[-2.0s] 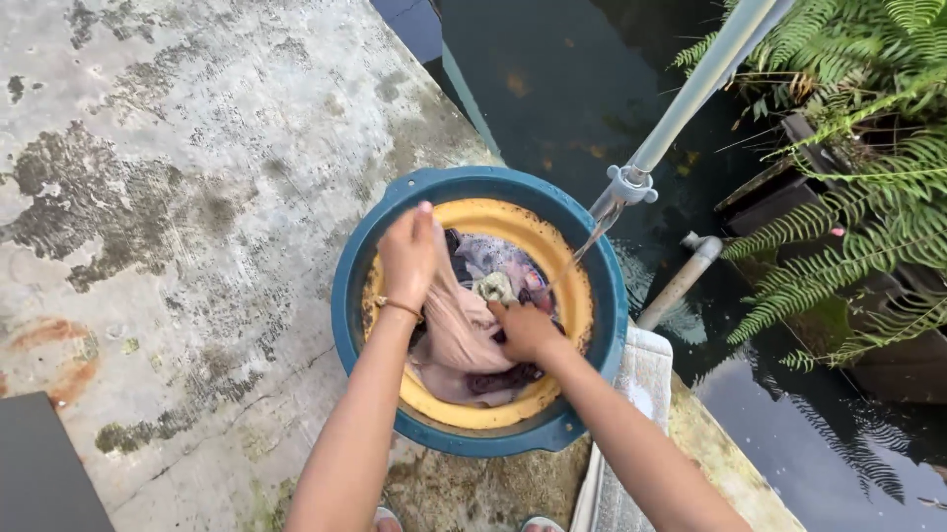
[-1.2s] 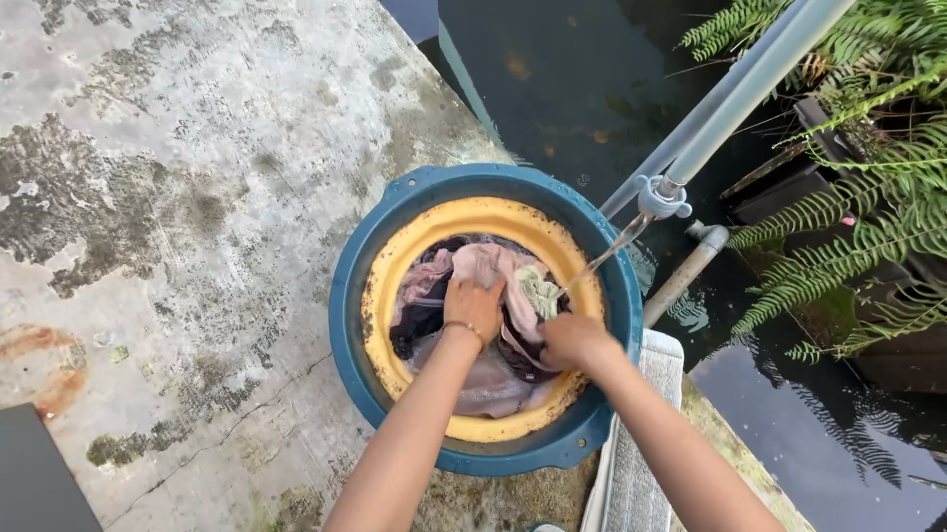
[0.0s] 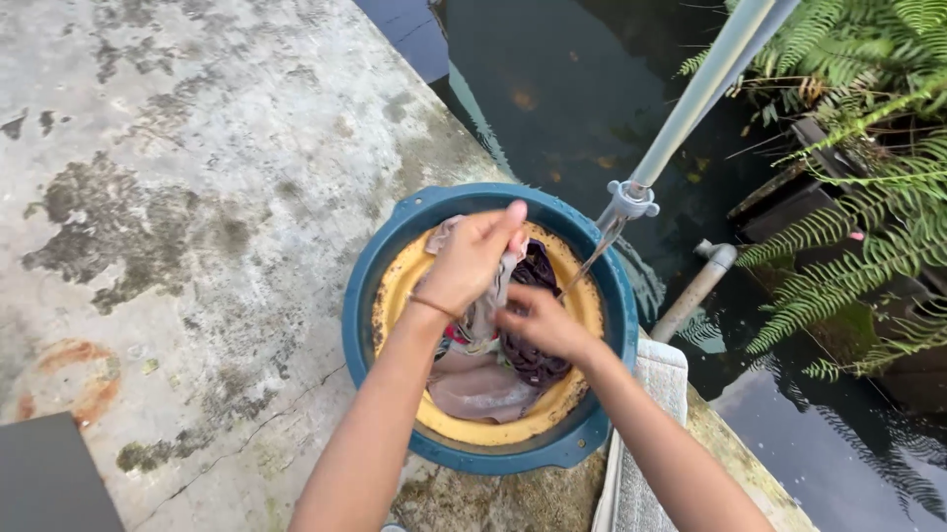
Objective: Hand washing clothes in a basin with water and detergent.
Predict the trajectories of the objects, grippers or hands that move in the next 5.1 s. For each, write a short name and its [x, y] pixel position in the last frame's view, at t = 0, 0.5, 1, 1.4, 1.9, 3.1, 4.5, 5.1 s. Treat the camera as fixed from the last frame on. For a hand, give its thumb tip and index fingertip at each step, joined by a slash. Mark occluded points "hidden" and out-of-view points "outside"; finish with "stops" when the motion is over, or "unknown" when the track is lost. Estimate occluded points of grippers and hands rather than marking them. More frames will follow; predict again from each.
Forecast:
light gray garment: [488, 303] [507, 323] [493, 358] [537, 372] [578, 348] [553, 345] [546, 346] [550, 335]
left hand: [517, 211]/[511, 250] [470, 326]/[458, 332] [468, 340]/[447, 324] [520, 351]/[503, 374] [529, 287]/[539, 291] [533, 285]/[554, 309] [540, 289]/[556, 318] [544, 290]/[557, 319]
right hand: [491, 324]/[485, 299] [567, 323]/[558, 328] [508, 337]/[525, 330] [584, 364]/[561, 339] [633, 313]/[614, 312] [548, 291]/[561, 309] [526, 320]/[547, 335] [544, 257]/[554, 282]

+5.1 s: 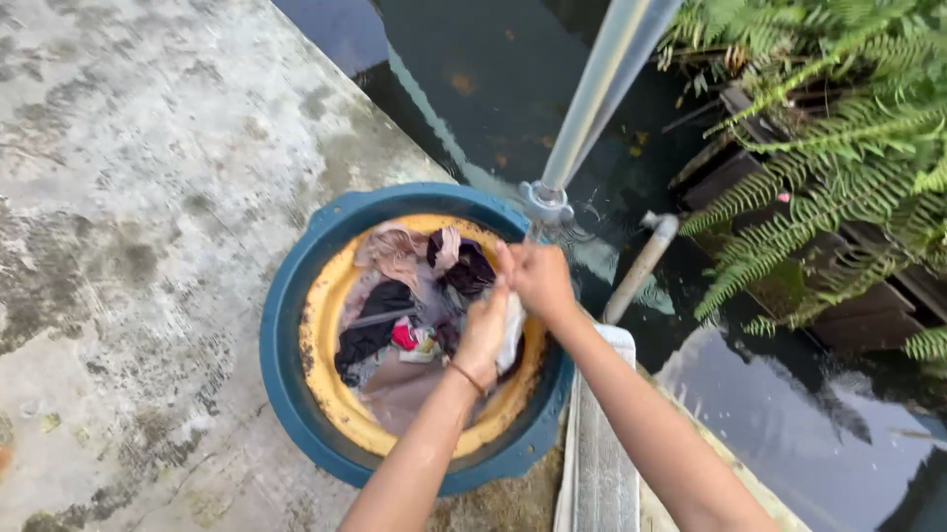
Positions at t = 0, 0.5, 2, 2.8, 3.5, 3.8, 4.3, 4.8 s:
light gray garment: [511, 328] [504, 343] [501, 319] [512, 347] [515, 341] [517, 324] [497, 300] [460, 289]
left hand: [503, 280]/[519, 308] [493, 281]/[517, 276] [493, 270]/[498, 295] [507, 283]/[521, 293] [506, 291]/[519, 303] [521, 287]/[530, 307] [492, 269]/[496, 253] [486, 278]/[484, 298]
right hand: [498, 246]/[511, 271] [470, 294]/[493, 313] [510, 277]/[497, 291] [476, 290]/[497, 303] [486, 285]/[498, 302] [508, 258]/[530, 291] [513, 270]/[519, 258] [476, 302]/[492, 306]

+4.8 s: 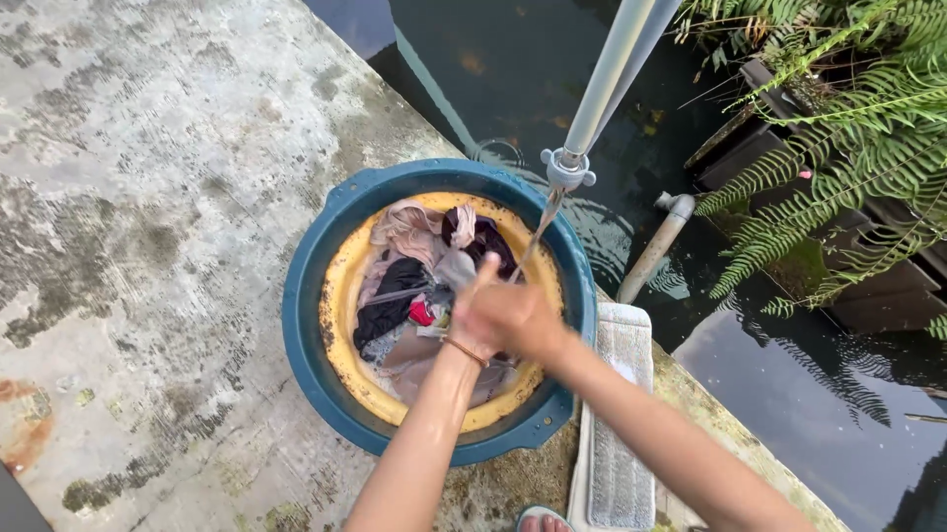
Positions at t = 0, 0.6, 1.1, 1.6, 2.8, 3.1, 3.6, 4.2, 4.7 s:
light gray garment: [462, 276] [494, 333] [510, 328] [512, 310] [493, 318] [472, 304] [501, 335] [502, 308] [490, 304]
left hand: [488, 265]/[486, 285] [493, 318]/[497, 316] [502, 309]/[513, 303] [495, 294]/[509, 288] [491, 293]/[501, 309] [497, 302]/[510, 309] [500, 304]/[516, 309] [468, 273]/[492, 284] [489, 301]/[518, 304]
right hand: [478, 289]/[494, 292] [627, 362]/[615, 351] [618, 368]/[615, 362] [528, 341]/[511, 310] [497, 332]/[500, 340] [472, 321]/[497, 333] [484, 313]/[500, 328] [522, 258]/[517, 272] [470, 323]/[502, 332]

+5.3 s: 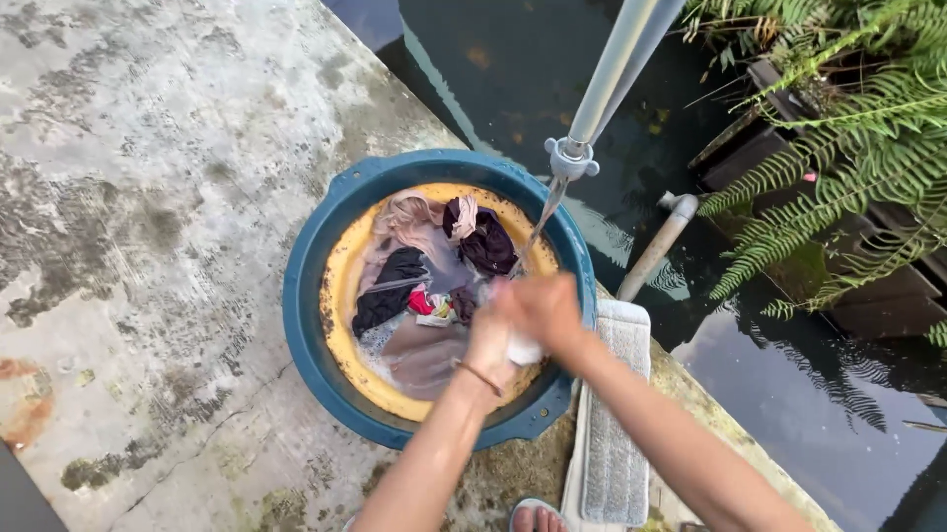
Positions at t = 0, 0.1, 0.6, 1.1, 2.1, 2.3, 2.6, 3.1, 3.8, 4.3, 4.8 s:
light gray garment: [521, 340] [517, 295] [524, 306] [525, 307] [516, 340] [518, 344] [517, 304] [494, 324] [501, 293] [504, 291] [513, 284]
left hand: [503, 286]/[520, 291] [507, 281]/[524, 287] [507, 264]/[533, 285] [502, 272]/[522, 289] [517, 295]/[523, 302] [517, 299]/[518, 306] [511, 262]/[515, 273] [491, 236]/[503, 250] [494, 242]/[507, 262] [508, 252]/[523, 252] [520, 255]/[536, 246]
right hand: [494, 298]/[515, 315] [468, 345]/[503, 351] [565, 231]/[566, 267] [535, 242]/[538, 273] [496, 289]/[518, 307] [495, 286]/[520, 311] [508, 221]/[527, 254] [464, 257]/[490, 275] [761, 3]/outside outside unknown

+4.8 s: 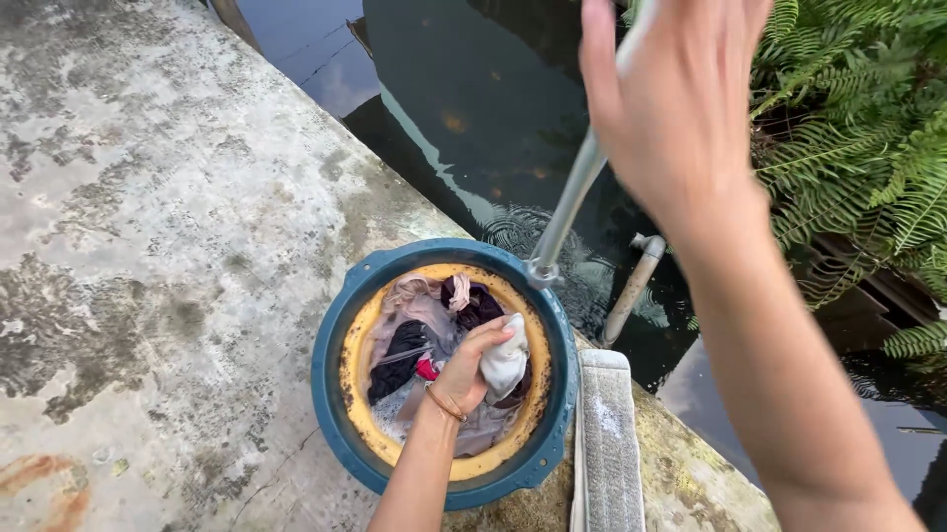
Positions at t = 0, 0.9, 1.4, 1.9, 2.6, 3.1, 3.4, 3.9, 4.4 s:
light gray garment: [505, 358] [499, 360] [500, 355] [480, 360] [485, 359] [503, 348] [489, 360] [484, 342] [500, 346]
left hand: [508, 331]/[522, 321] [491, 358]/[511, 344] [472, 321]/[493, 331] [468, 327]/[491, 323] [478, 338]/[506, 352] [480, 346]/[496, 345] [474, 332]/[482, 352] [484, 323]/[504, 331] [479, 318]/[495, 332]

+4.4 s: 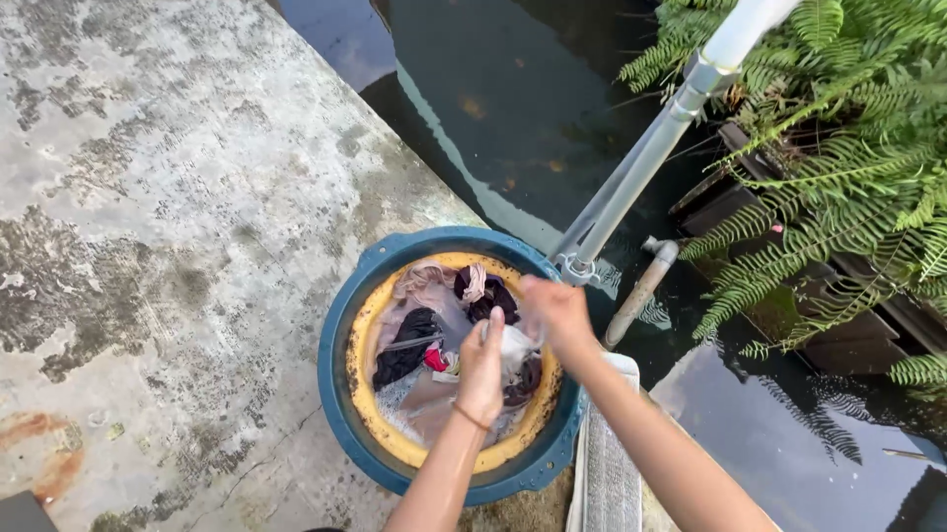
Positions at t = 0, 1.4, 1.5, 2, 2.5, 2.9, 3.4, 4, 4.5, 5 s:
light gray garment: [515, 349] [502, 367] [508, 369] [503, 378] [505, 388] [501, 355] [501, 376] [502, 350] [487, 377] [502, 361]
left hand: [497, 318]/[511, 334] [483, 325]/[508, 346] [500, 337]/[516, 353] [502, 332]/[521, 346] [496, 331]/[518, 344] [495, 332]/[499, 349] [490, 325]/[508, 338] [492, 326]/[506, 324] [490, 400]/[494, 395] [478, 352]/[486, 358]
right hand: [518, 311]/[526, 319] [501, 348]/[516, 355] [480, 372]/[503, 385] [495, 329]/[517, 344] [489, 356]/[498, 363] [486, 359]/[508, 371] [483, 332]/[501, 353] [531, 309]/[551, 321] [509, 381]/[510, 379] [518, 357]/[515, 359]

